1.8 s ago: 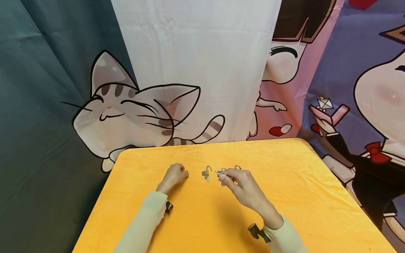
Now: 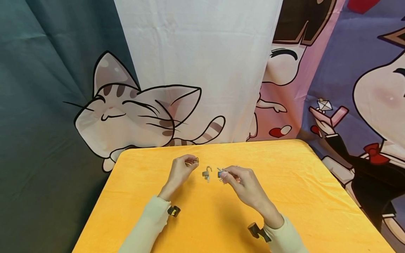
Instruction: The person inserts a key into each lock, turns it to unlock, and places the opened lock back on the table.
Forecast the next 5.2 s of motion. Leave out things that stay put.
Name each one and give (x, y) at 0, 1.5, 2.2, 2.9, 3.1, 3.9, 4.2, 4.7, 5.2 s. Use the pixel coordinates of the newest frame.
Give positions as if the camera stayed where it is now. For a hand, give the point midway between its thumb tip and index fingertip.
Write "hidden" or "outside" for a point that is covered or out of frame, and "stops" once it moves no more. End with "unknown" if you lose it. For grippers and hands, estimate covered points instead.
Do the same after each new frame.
small brass padlock: (194, 162) (203, 157) (207, 162) (208, 164) stops
left hand: (197, 162) (203, 159) (205, 163) (206, 166) stops

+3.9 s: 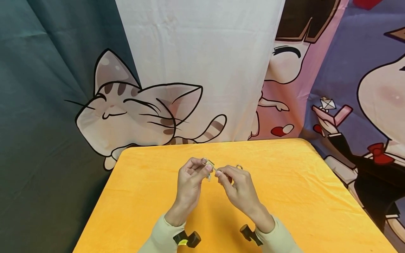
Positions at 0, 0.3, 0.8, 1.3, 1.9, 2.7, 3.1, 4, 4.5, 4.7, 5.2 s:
left hand: (208, 167) (208, 166) (207, 167) (208, 166) (210, 167) (212, 171) stops

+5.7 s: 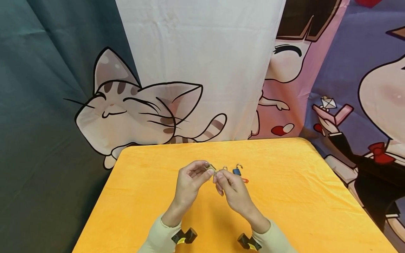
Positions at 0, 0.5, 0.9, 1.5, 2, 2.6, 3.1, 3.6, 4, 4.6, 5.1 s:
right hand: (216, 181) (216, 182) (216, 183) (216, 183) (214, 182) (215, 182) (216, 180) (221, 172) (218, 171) (216, 175) (220, 175)

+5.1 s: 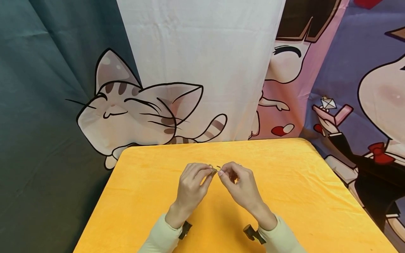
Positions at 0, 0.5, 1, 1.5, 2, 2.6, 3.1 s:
small brass padlock: (213, 171) (213, 170) (208, 169) (203, 166) (198, 166) (198, 169) (198, 171)
small silver keys on a ring: (219, 169) (220, 170) (214, 170) (210, 167) (198, 173) stops
left hand: (213, 173) (211, 173) (209, 172) (205, 169) (199, 167) (200, 169) (199, 172)

